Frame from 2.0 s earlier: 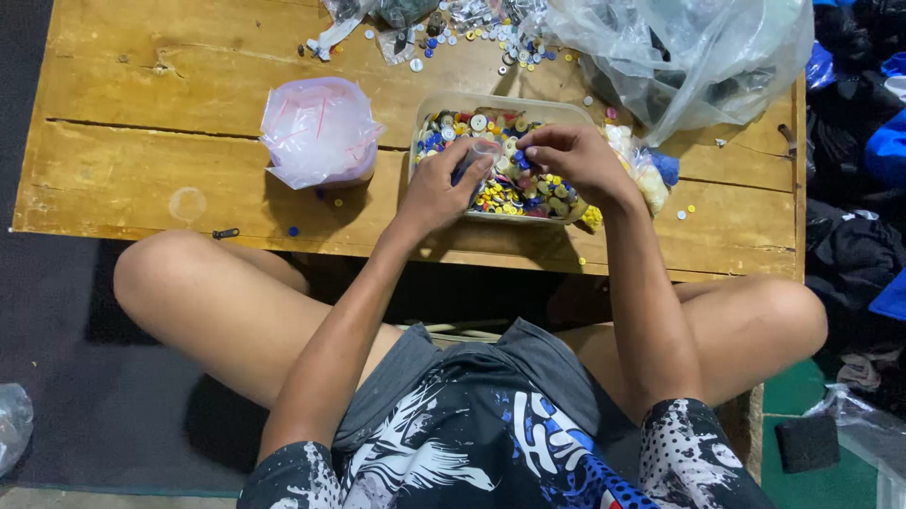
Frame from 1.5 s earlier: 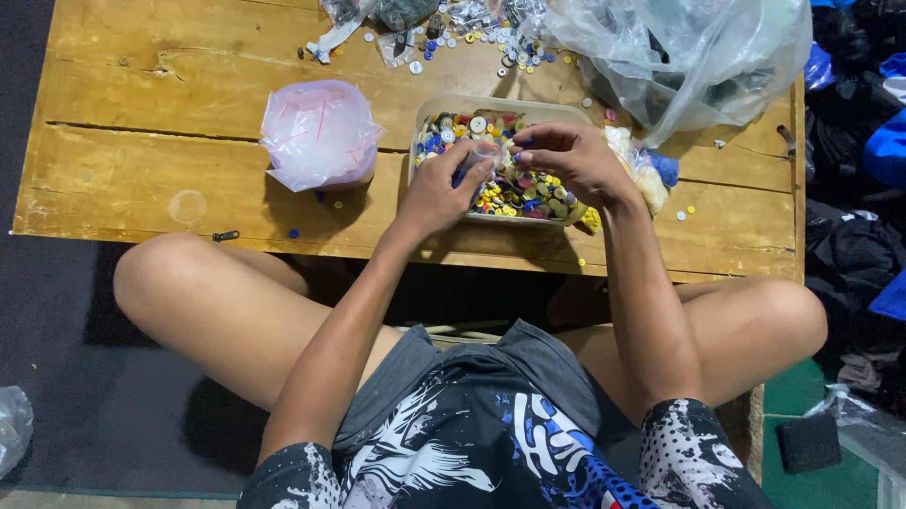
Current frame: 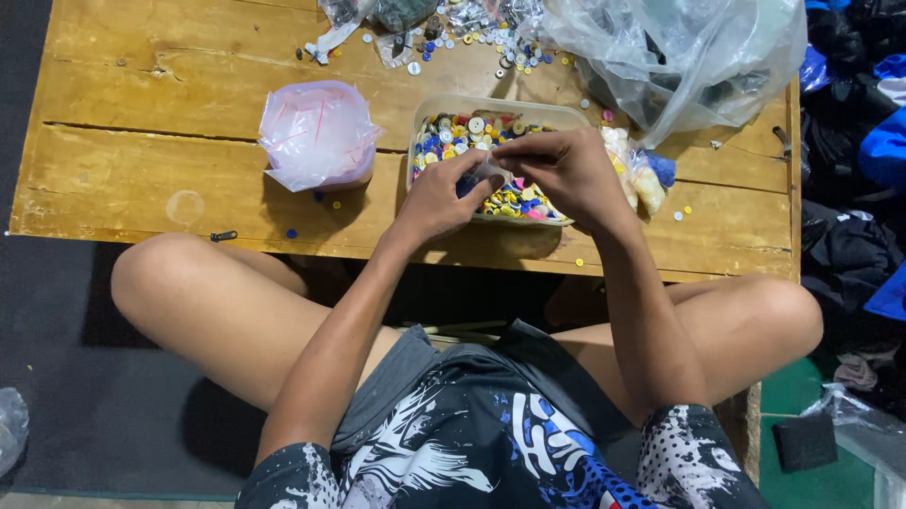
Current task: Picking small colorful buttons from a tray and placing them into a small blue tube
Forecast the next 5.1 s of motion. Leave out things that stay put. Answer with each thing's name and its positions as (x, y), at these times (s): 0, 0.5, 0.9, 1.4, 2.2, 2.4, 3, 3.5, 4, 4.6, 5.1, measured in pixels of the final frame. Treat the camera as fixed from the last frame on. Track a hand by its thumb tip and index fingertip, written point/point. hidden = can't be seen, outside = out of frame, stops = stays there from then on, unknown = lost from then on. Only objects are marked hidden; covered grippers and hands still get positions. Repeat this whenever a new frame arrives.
small clear plastic bag of blue buttons: (478, 174) (477, 172) (469, 160) (474, 160) (464, 152) (461, 152) (467, 160) (475, 167) (467, 151) (475, 160) (479, 176)
small blue button: hidden hidden hidden hidden hidden (505, 166) (522, 140) hidden hidden hidden hidden
left hand: (499, 184)/(501, 164) (498, 182)/(501, 162) (489, 158)/(490, 141) (489, 185)/(484, 143) (484, 157)/(473, 159) (487, 162)/(476, 144) (490, 160)/(487, 148) (493, 182)/(491, 149) (486, 175)/(471, 123) (490, 179)/(481, 149) (494, 197)/(490, 169)
right hand: (499, 163)/(489, 148) (507, 157)/(497, 141) (549, 139)/(535, 128) (527, 187)/(521, 184) (505, 177)/(496, 164) (511, 169)/(501, 152) (523, 141)/(520, 125) (513, 142)/(499, 125) (502, 178)/(496, 170) (519, 156)/(521, 140) (514, 159)/(503, 143)

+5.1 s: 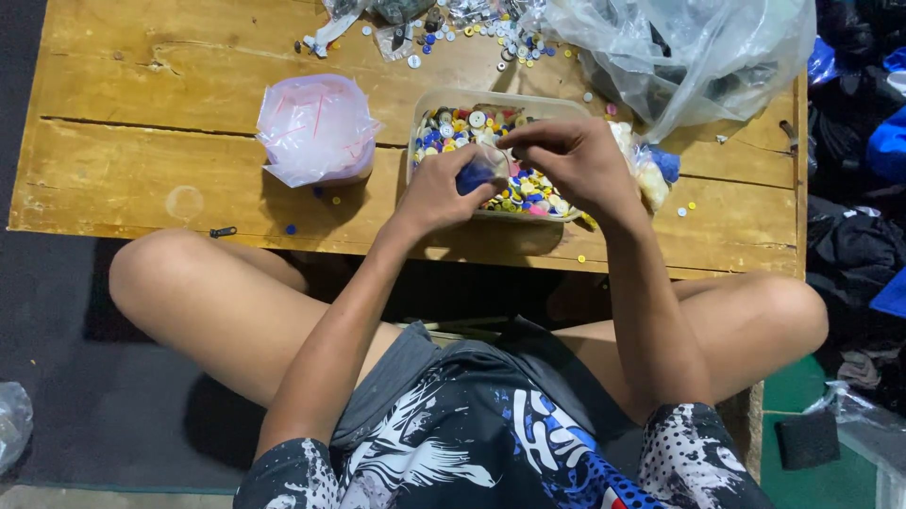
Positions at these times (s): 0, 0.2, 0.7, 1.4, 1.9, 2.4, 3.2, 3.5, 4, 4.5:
small clear plastic bag of blue buttons: (480, 170) (478, 164) (462, 153) (468, 157) (475, 163) (481, 168) (457, 151) (450, 145) stops
left hand: (495, 191)/(491, 163) (502, 183)/(496, 156) (494, 162)/(480, 140) (499, 165)/(485, 143) (501, 177)/(491, 149) (499, 189)/(494, 156) (474, 138)/(479, 135) (460, 128)/(467, 129) (460, 131)/(463, 123) (459, 131)/(462, 122)
right hand: (516, 152)/(505, 136) (529, 141)/(518, 119) (521, 179)/(522, 168) (526, 153)/(525, 138) (524, 136)/(522, 121) (510, 145)/(500, 129) (517, 177)/(508, 169) (505, 162)/(502, 151) (519, 165)/(505, 159) (478, 181)/(465, 167)

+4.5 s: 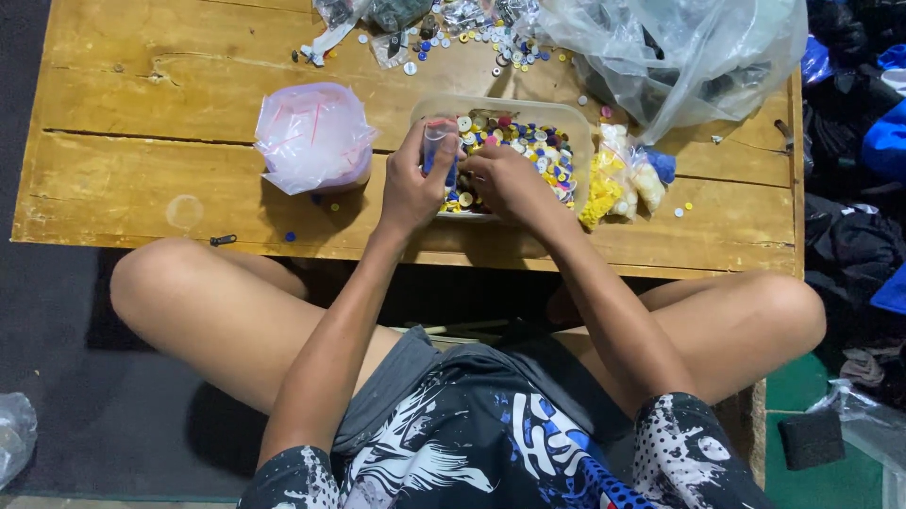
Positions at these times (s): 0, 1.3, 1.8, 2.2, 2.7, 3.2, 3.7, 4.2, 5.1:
small clear plastic bag of blue buttons: (439, 150) (442, 150) (471, 175) (471, 173) (471, 174) (476, 183) (473, 186) (474, 184) (476, 176)
left hand: (454, 136)/(456, 128) (459, 141)/(462, 135) (479, 190)/(486, 154) (483, 187)/(486, 154) (476, 200)/(492, 145) (477, 203)/(498, 159) (474, 204)/(496, 160) (477, 202)/(493, 155) (480, 200)/(492, 149)
right hand: (475, 185)/(462, 172) (515, 141)/(509, 133) (495, 154)/(497, 129) (498, 155)/(487, 143) (507, 139)/(496, 127) (512, 182)/(493, 180) (505, 191)/(484, 185) (498, 198)/(488, 185) (492, 189)/(496, 177)

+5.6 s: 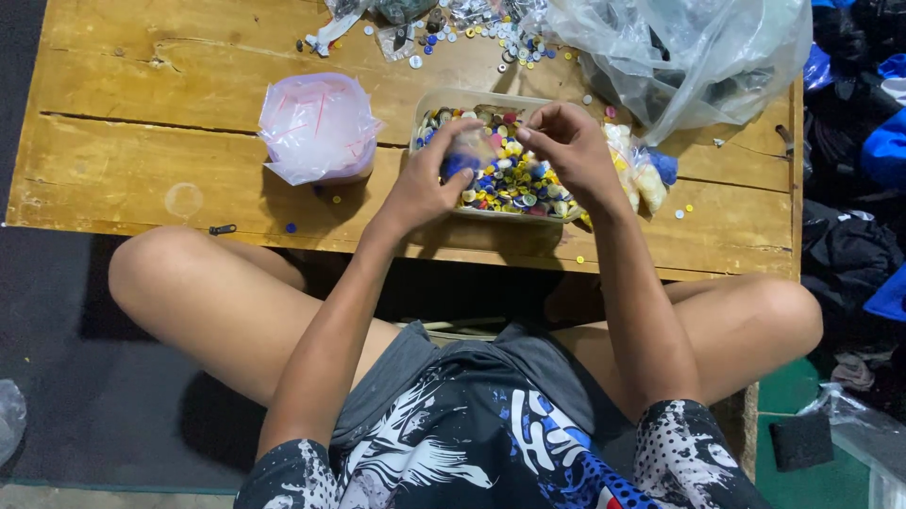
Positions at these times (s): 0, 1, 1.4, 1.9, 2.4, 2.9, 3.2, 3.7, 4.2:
small clear plastic bag of blue buttons: (463, 154) (455, 146) (455, 149) (465, 156) (481, 169) (468, 159) stops
small blue button: hidden (511, 152) (512, 148) (521, 134) hidden hidden hidden hidden hidden
left hand: (475, 171)/(485, 119) (479, 145)/(471, 130) (481, 147)/(472, 129) (491, 155)/(484, 137) (493, 185)/(496, 149) (489, 161)/(488, 143) stops
right hand: (517, 136)/(528, 129) (512, 161)/(509, 142) (517, 156)/(515, 135) (534, 141)/(525, 112) (502, 156)/(494, 135) (497, 194)/(482, 176) (507, 179)/(497, 174) (528, 145)/(527, 140) (513, 150)/(516, 143)

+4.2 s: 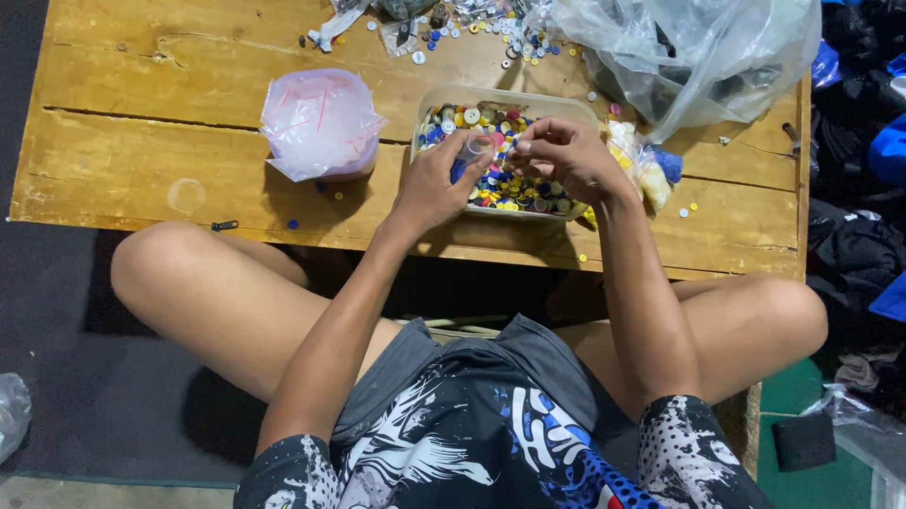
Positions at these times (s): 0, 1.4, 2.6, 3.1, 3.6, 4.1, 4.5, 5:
left hand: (491, 158)/(490, 142) (492, 160)/(490, 141) (487, 183)/(498, 150) (486, 151)/(487, 134) (490, 153)/(489, 136) stops
right hand: (515, 148)/(518, 141) (507, 174)/(493, 152) (516, 160)/(497, 150) (508, 175)/(491, 168) (505, 178)/(497, 164) (511, 168)/(504, 141) (520, 155)/(513, 134) (518, 161)/(511, 141)

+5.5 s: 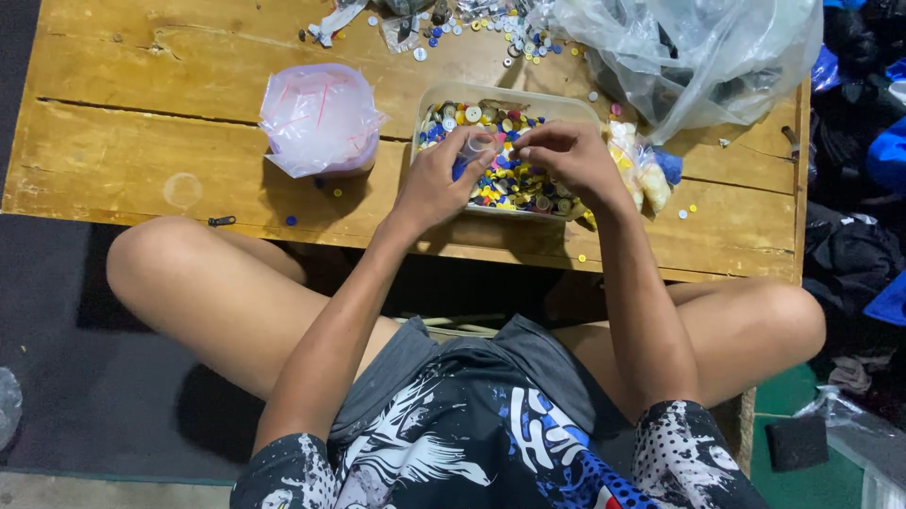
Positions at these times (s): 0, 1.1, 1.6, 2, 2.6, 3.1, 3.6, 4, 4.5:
left hand: (496, 157)/(494, 139) (490, 178)/(496, 149) (494, 164)/(494, 146) (496, 163)/(496, 144) (499, 165)/(496, 147) (499, 169)/(500, 151) (489, 177)/(500, 153) (487, 180)/(499, 152) (493, 157)/(497, 148)
right hand: (519, 155)/(514, 142) (507, 153)/(498, 138) (516, 194)/(512, 177) (518, 165)/(505, 152) (525, 147)/(514, 142) (519, 144)/(515, 125) (497, 156)/(496, 137) (499, 161)/(502, 144) (550, 132)/(543, 109)

